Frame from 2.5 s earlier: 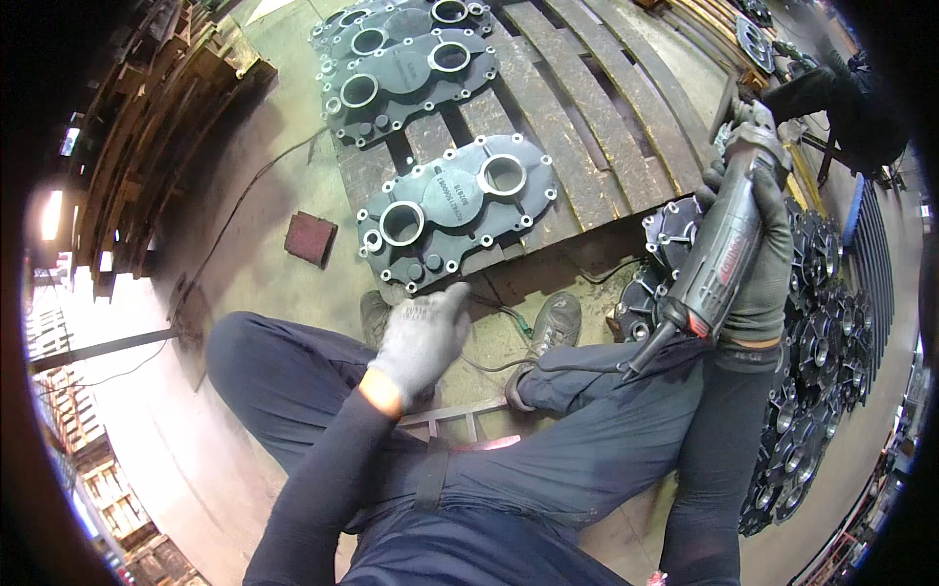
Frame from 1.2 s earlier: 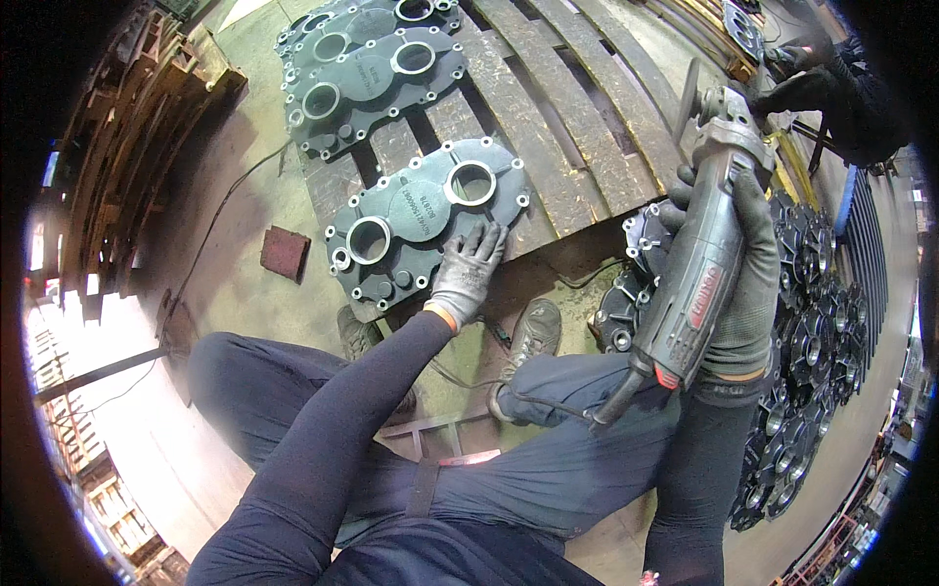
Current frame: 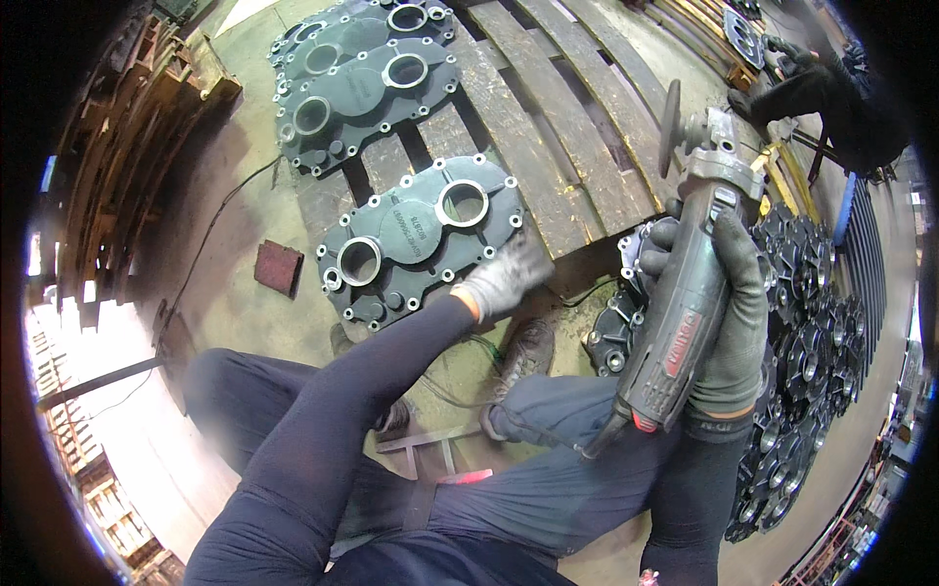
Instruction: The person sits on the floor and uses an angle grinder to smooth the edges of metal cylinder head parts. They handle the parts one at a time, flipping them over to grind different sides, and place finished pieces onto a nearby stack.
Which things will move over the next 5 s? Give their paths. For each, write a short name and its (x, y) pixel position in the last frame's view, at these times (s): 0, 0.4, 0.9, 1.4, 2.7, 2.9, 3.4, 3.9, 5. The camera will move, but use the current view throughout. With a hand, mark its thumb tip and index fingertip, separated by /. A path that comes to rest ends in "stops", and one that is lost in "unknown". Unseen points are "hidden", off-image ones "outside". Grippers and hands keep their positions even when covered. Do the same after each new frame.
angle grinder: (693, 278) (688, 280) (673, 270) (640, 255) (628, 256) (625, 255) (596, 239) (573, 203) (550, 196)
left hand: (524, 285)/(547, 258) (455, 265)/(445, 228) (426, 196)/(409, 171) (435, 207)/(421, 179) (489, 183)/(476, 154) (508, 183)/(494, 155) (457, 207)/(439, 182) (465, 239)/(435, 193) (461, 238)/(435, 197)
right hand: (734, 217)/(685, 214) (723, 217)/(679, 215) (703, 206)/(661, 210) (667, 193)/(627, 209) (650, 194)/(624, 207) (645, 193)/(620, 207) (579, 199)/(583, 203) (540, 187)/(553, 181) (518, 185)/(534, 180)

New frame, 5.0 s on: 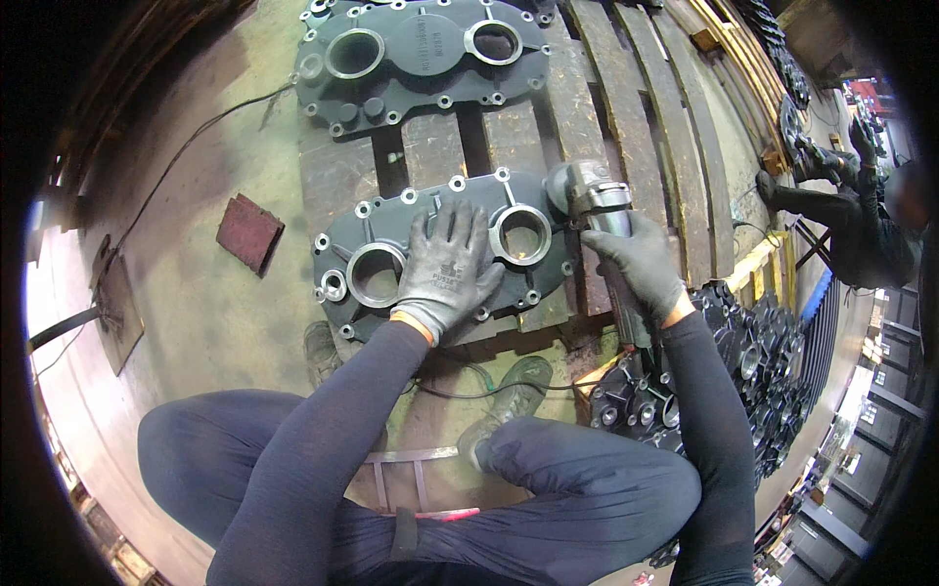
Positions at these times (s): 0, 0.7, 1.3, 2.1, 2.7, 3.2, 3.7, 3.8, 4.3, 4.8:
angle grinder: (615, 256) (586, 233) (581, 229) (724, 261) (728, 388) (713, 386) (654, 368) (648, 365) (653, 367) (667, 376)
left hand: (496, 265)/(477, 207) (500, 267)/(479, 209) (499, 267)/(481, 210) (504, 263)/(484, 206) (399, 232)/(375, 197) (401, 230)/(371, 195) (405, 237)/(386, 198) (406, 237)/(385, 198) (461, 293)/(452, 245) (443, 222)/(418, 180)
right hand: (589, 236)/(598, 229) (553, 219)/(567, 196) (552, 219)/(567, 196) (737, 215)/(710, 208) (777, 361)/(733, 333) (764, 350)/(714, 330) (686, 335)/(648, 317) (680, 332)/(643, 310) (680, 333)/(649, 306) (684, 347)/(658, 321)

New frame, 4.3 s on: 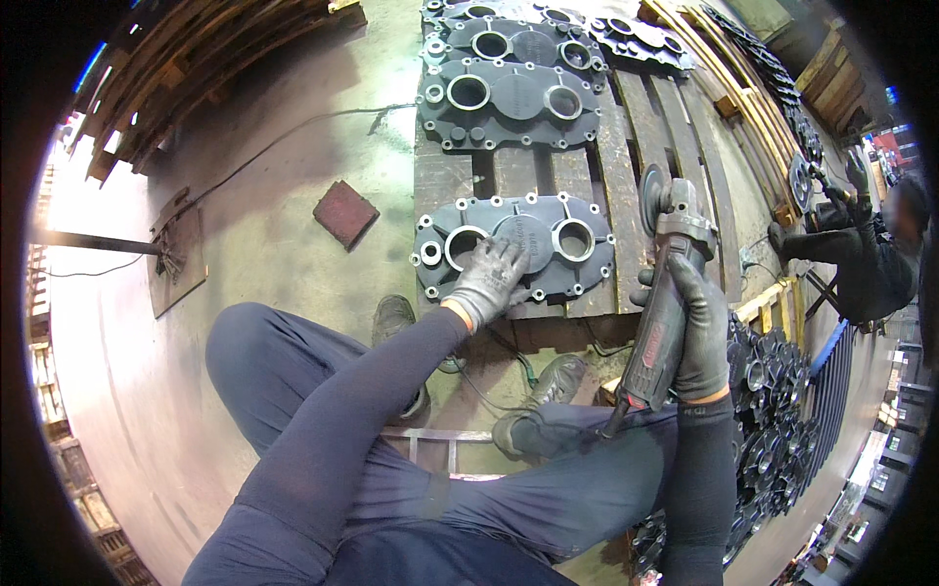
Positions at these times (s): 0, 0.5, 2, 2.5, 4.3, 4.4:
angle grinder: (668, 297) (677, 303) (570, 237) (566, 235) (572, 232) (579, 233)
left hand: (525, 285)/(524, 246) (518, 230)/(502, 196) (503, 253)/(483, 222) stops
right hand: (680, 262)/(663, 263) (684, 272)/(669, 271) (539, 227)/(559, 216) (534, 225)/(558, 212) (539, 227)/(565, 214) (546, 226)/(570, 213)

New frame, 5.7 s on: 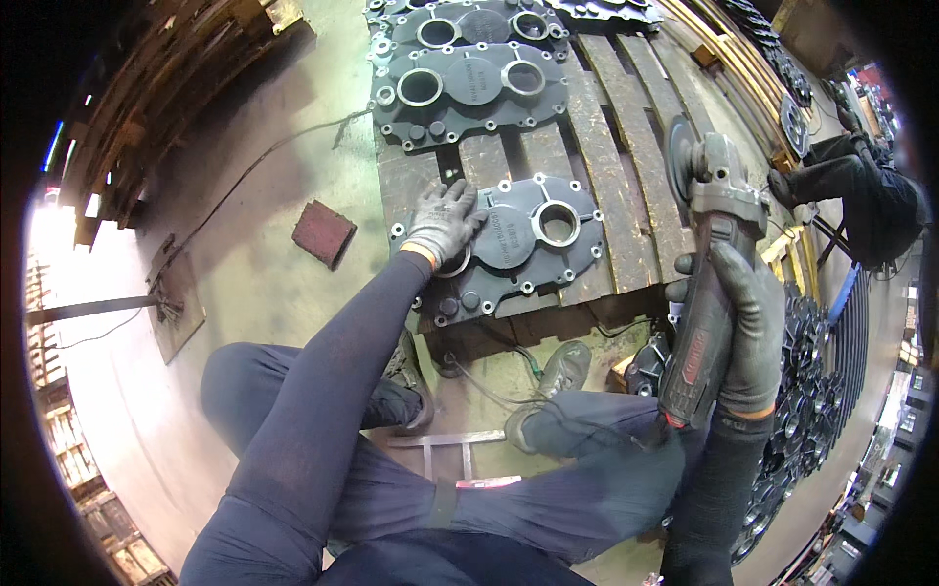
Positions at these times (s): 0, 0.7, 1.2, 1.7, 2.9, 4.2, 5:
angle grinder: (710, 278) (729, 308) (720, 306) (721, 296) (710, 278) (720, 299) (676, 367)
grey cast metal cover plate with round bores: (502, 245) (502, 245) (488, 237) (487, 249) (500, 198) (485, 245) (485, 245)
left hand: (483, 214)/(472, 185) (486, 303)/(494, 252) (464, 300)/(474, 252) (461, 332)/(464, 255) (453, 218)/(449, 198) outside outside
right hand: (728, 244)/(707, 245) (746, 272)/(729, 260) (737, 272)/(727, 249) (731, 266)/(718, 244) (718, 237)/(705, 228) (724, 251)/(708, 244) (676, 334)/(663, 325)

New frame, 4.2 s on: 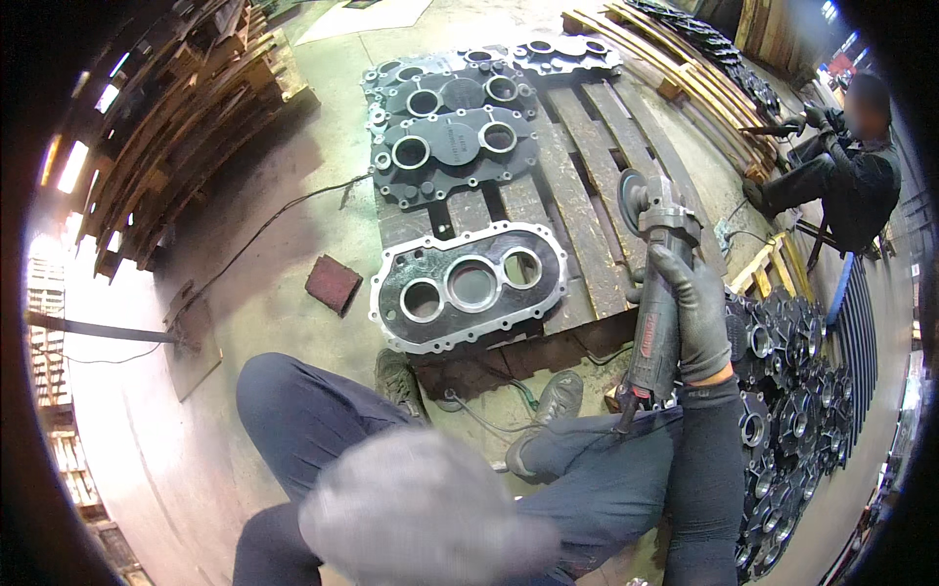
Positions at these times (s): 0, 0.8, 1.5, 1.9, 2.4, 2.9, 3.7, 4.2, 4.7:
angle grinder: (662, 290) (624, 354) (617, 340) (596, 330) (622, 352) (608, 319) (581, 287) (580, 280) (578, 300)
left hand: (479, 542)/(510, 510) outside/(385, 581) (347, 395)/(347, 393) (362, 410)/(362, 409) (269, 352)/(274, 345) (481, 418)/(469, 398) (544, 475)/(516, 460) (522, 480)/(520, 470) (514, 483)/(513, 469)
right hand: (650, 246)/(646, 248) (612, 320)/(609, 321) (613, 299)/(611, 306) (584, 295)/(588, 295) (608, 300)/(609, 297) (590, 293)/(600, 291) (558, 270)/(577, 264) (555, 259)/(566, 261) (554, 287)/(566, 283)

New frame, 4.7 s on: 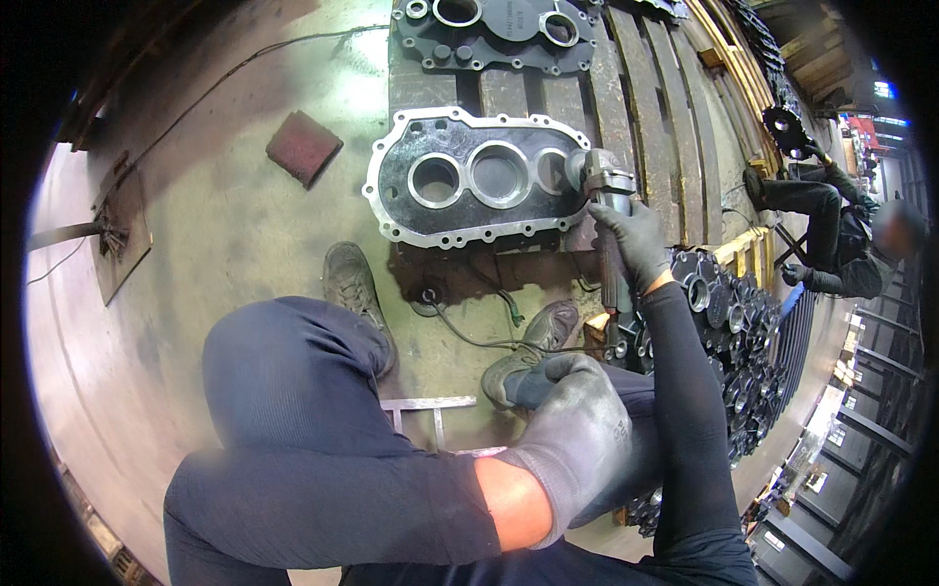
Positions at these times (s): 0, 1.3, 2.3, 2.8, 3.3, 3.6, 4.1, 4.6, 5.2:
angle grinder: (613, 229) (581, 216) (545, 206) (522, 209) (499, 202) (495, 212) (529, 228) (557, 220) (586, 231)
left hand: (567, 433)/(564, 416) (574, 435)/(575, 410) (576, 432)/(588, 409) (585, 432)/(580, 415) (587, 444)/(599, 414) (584, 435)/(591, 412) (550, 436)/(560, 418) (568, 431)/(572, 412) (575, 412)/(569, 396)
right hand: (596, 208)/(601, 206) (560, 193)/(566, 201) (513, 202)/(533, 192) (494, 188)/(504, 196) (464, 201)/(484, 189) (469, 238)/(493, 195) (514, 252)/(530, 206) (539, 242)/(552, 198) (568, 250)/(578, 205)

